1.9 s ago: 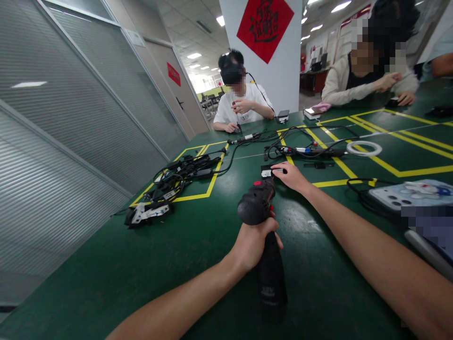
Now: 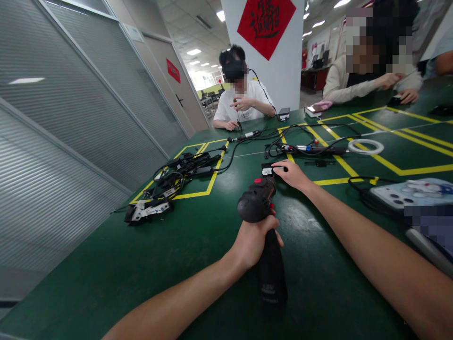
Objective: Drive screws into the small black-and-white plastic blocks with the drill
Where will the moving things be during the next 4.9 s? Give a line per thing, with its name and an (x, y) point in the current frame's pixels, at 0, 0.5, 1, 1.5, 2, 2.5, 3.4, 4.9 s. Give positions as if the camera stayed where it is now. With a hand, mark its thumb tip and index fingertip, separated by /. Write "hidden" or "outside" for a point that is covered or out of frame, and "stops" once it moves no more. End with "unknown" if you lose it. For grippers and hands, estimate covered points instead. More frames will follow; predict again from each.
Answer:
black cordless drill: (263, 223) (263, 223) (263, 220) (262, 220) (293, 250) (294, 263) (290, 266) (290, 266)
small black plastic block: hidden (270, 168) (270, 168) (270, 168) (272, 168) (272, 169) (276, 174) (272, 178)
flat white plastic insert: hidden (267, 171) (268, 171) (268, 171) (268, 170) (271, 171) (278, 174) (272, 173)
left hand: (280, 221)/(278, 214) (280, 220)/(278, 214) (277, 217)/(278, 215) (278, 220)/(277, 213) (306, 273)/(292, 253) (295, 298)/(293, 243) (273, 181)/(276, 170) (268, 177)/(270, 172)

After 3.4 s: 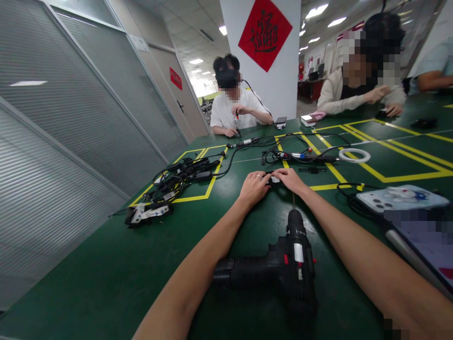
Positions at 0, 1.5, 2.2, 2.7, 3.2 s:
small black plastic block: (272, 179) (268, 183) (260, 183) (136, 265) (144, 260)
flat white plastic insert: (274, 179) (268, 178) (281, 169) (274, 178) (275, 178)
left hand: (269, 186)/(272, 176) (265, 182)/(266, 177) (264, 189)/(257, 179) (148, 260)/(129, 258) (150, 249)/(129, 243)
right hand: (275, 174)/(271, 176) (277, 169)/(271, 172) (289, 164)/(295, 172) (279, 171)/(281, 176) (278, 170)/(280, 174)

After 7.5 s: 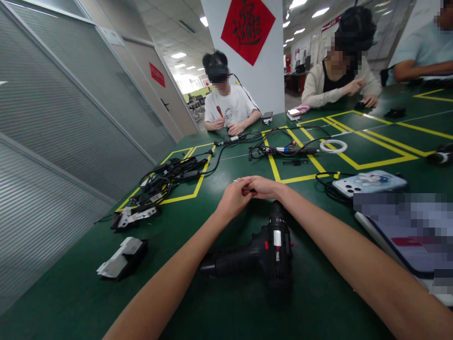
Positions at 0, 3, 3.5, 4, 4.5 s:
small black plastic block: (129, 263) (132, 262) (135, 261) (139, 260) (229, 196)
flat white plastic insert: (120, 257) (126, 254) (133, 255) (140, 256) (230, 198)
left hand: (253, 193)/(256, 185) (123, 249)/(119, 253) unknown
right hand: (244, 193)/(238, 187) (273, 164)/(271, 163) stops

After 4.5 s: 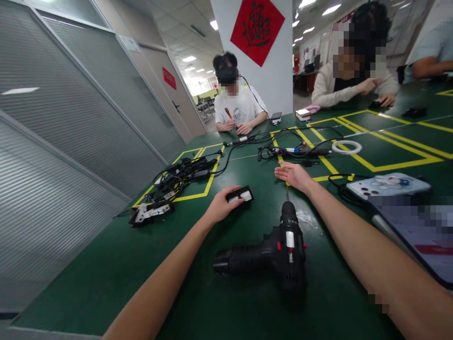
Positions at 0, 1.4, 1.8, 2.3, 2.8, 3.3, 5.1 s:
black cordless drill: (276, 252) (276, 252) (277, 252) (278, 252) (279, 251) (280, 254) (379, 265)
small black plastic block: (240, 195) (260, 185) stops
flat white plastic insert: (241, 197) (261, 187) stops
left hand: (243, 198)/(243, 188) (263, 219)/(264, 220) (272, 274)/(274, 237) (275, 280)/(274, 237) (272, 272)/(270, 244) (267, 268)/(270, 245) (263, 186)/(259, 174)
right hand: (283, 165)/(281, 163) (285, 168)/(284, 163) (292, 177)/(291, 172) (287, 189)/(284, 182) (288, 189)/(285, 182) (288, 187)/(286, 182) (355, 276)/(348, 257)

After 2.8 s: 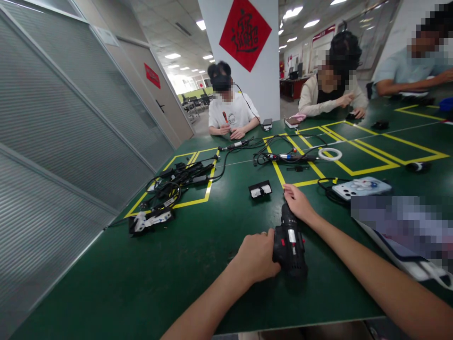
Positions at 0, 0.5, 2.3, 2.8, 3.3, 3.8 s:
black cordless drill: (282, 246) (282, 249) (358, 248) (318, 234) (312, 231) (309, 234)
left hand: (279, 263)/(275, 240) (274, 261)/(274, 241) (265, 190)/(261, 180) (263, 190)/(265, 188) stops
right hand: (285, 192)/(282, 186) (286, 191)/(283, 186) (343, 258)/(337, 244) (300, 233)/(295, 224) (294, 231)/(291, 228) (293, 235)/(291, 229)

